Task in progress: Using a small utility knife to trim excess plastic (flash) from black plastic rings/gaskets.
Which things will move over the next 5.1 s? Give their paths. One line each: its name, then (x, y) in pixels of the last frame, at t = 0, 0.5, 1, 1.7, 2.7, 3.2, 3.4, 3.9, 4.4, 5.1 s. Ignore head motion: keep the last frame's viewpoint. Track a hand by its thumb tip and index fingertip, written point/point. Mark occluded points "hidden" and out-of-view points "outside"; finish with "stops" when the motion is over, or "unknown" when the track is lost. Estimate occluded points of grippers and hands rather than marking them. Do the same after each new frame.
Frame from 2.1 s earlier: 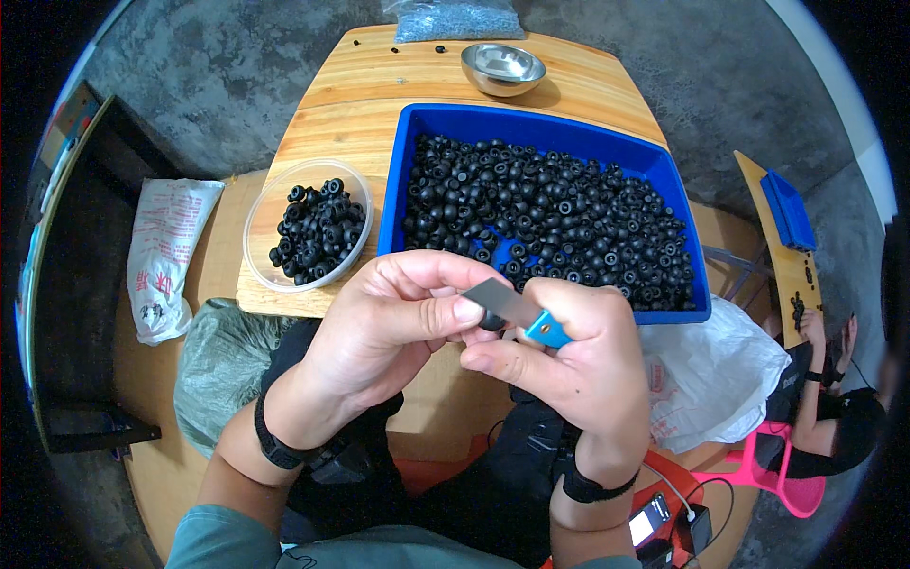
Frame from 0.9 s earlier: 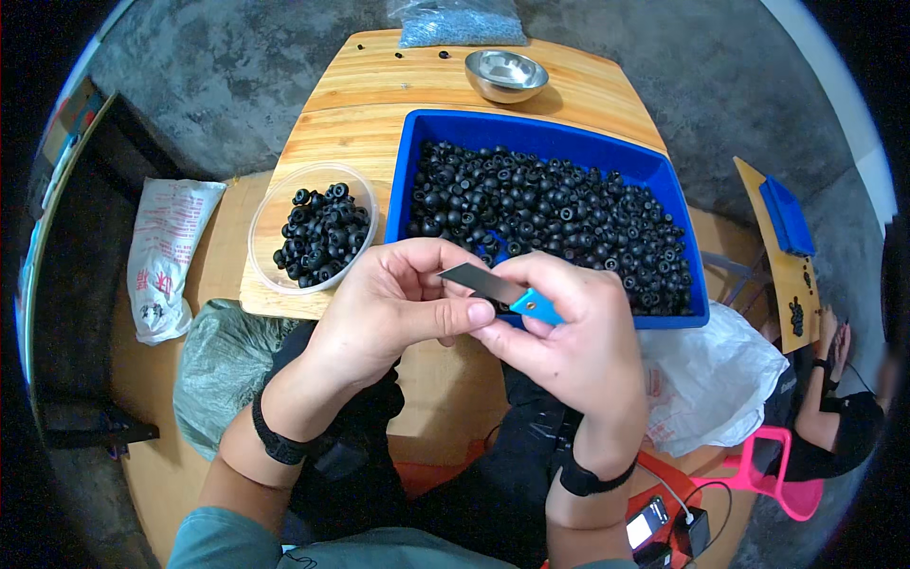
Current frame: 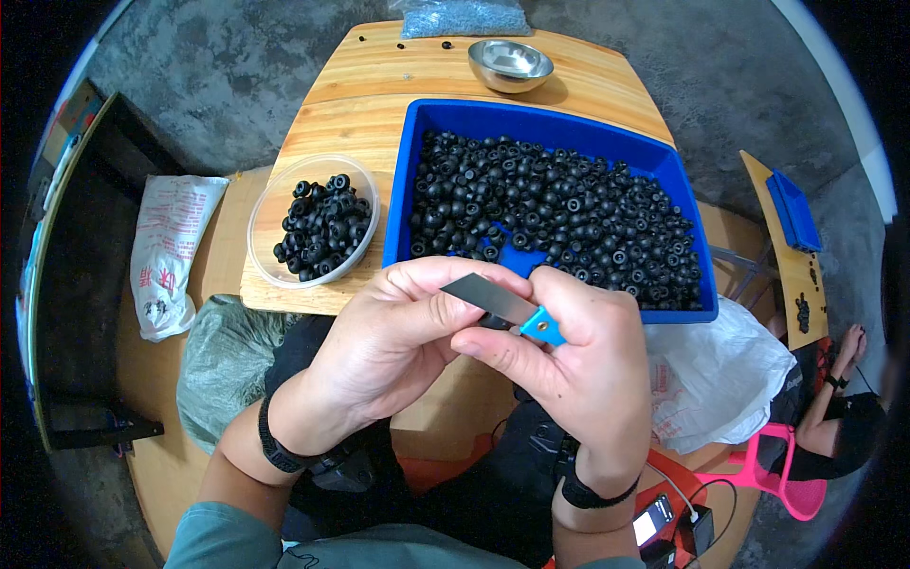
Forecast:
utility knife with turquoise handle: (529, 319) (519, 312) (612, 240) (498, 233) (530, 319) (525, 319) (523, 316) (570, 236) (491, 269) (557, 297)
left hand: (461, 296)/(513, 277) (458, 297)/(506, 277) (345, 177)/(355, 156) (362, 199)/(379, 184) (465, 318)/(491, 278) (464, 321)/(495, 281) (462, 317)/(492, 279) (299, 184)/(306, 154) (347, 201)/(352, 173) (457, 284)/(488, 267)
right hand: (455, 347)/(526, 326) (450, 335)/(520, 316) (566, 237)/(588, 262) (492, 256)/(510, 244) (450, 361)/(521, 328) (448, 358)/(517, 327) (446, 354)/(509, 321) (536, 241)/(557, 248) (486, 305)/(495, 286) (477, 328)/(533, 290)

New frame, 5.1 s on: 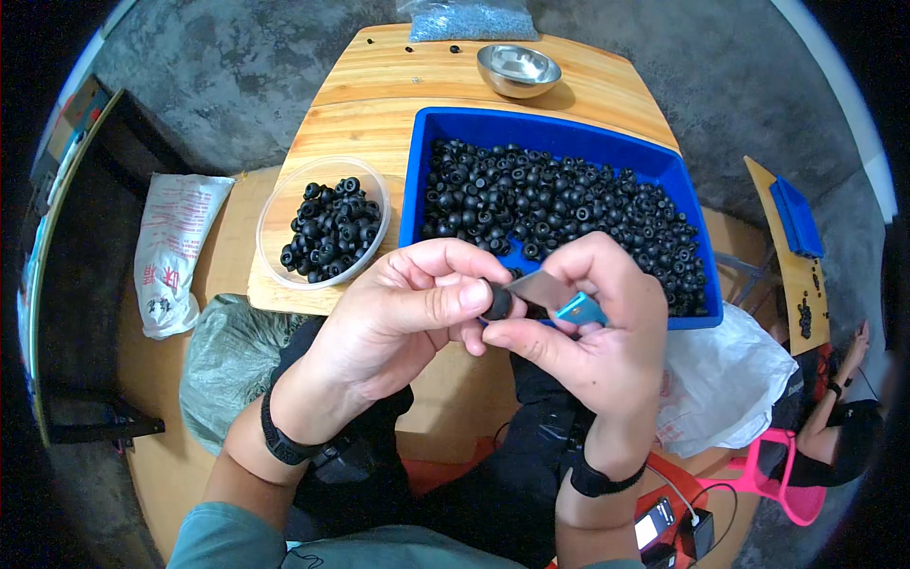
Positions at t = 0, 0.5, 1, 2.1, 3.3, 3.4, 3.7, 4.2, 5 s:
utility knife with turquoise handle: (567, 302) (540, 318) (528, 315) (606, 263) (547, 270) (546, 262) (633, 225) (607, 248) (598, 292)
black plastic ring: (496, 302) (499, 324) (490, 316) (380, 205) hidden hidden hidden hidden hidden
left hand: (471, 287)/(500, 271) (472, 307)/(507, 280) (462, 304)/(498, 273) (360, 191)/(377, 183) (499, 312)/(504, 298) (497, 297)/(499, 286) (487, 284)/(509, 272) (510, 391)/(541, 387) (495, 275)/(516, 249)
right hand: (489, 331)/(544, 294) (464, 357)/(529, 324) (451, 340)/(523, 313) (541, 266)/(589, 279) (493, 292)/(506, 282) (499, 278)/(511, 273) (589, 217)/(593, 232) (581, 261)/(589, 261) (516, 321)/(526, 272)

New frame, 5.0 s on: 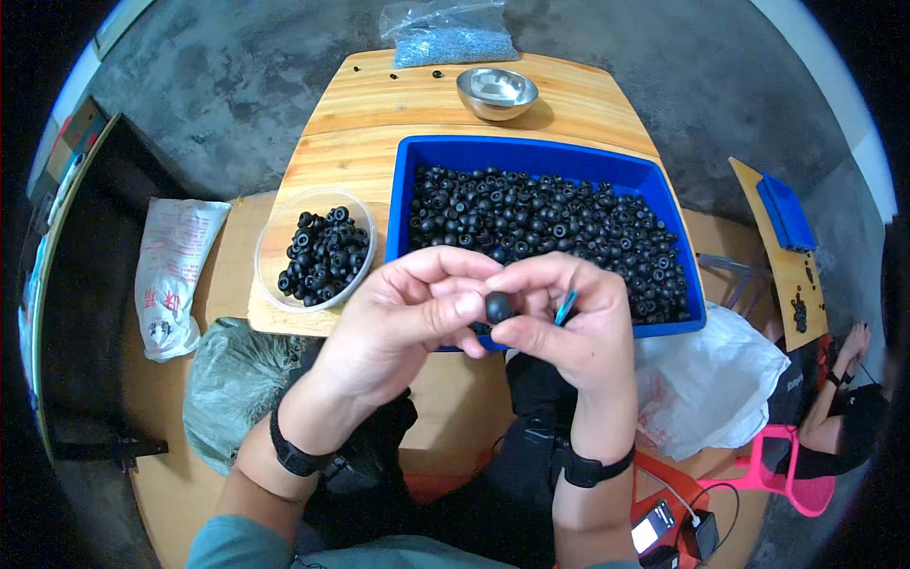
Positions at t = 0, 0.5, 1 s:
utility knife with turquoise handle: (566, 304) (539, 338) (534, 345)
black plastic ring: (499, 306) (502, 345) (500, 351)
left hand: (468, 293)/(490, 269) (478, 328)/(499, 302) (475, 341)/(500, 313)
right hand: (491, 334)/(499, 289) (467, 371)/(532, 344) (459, 382)/(529, 354)

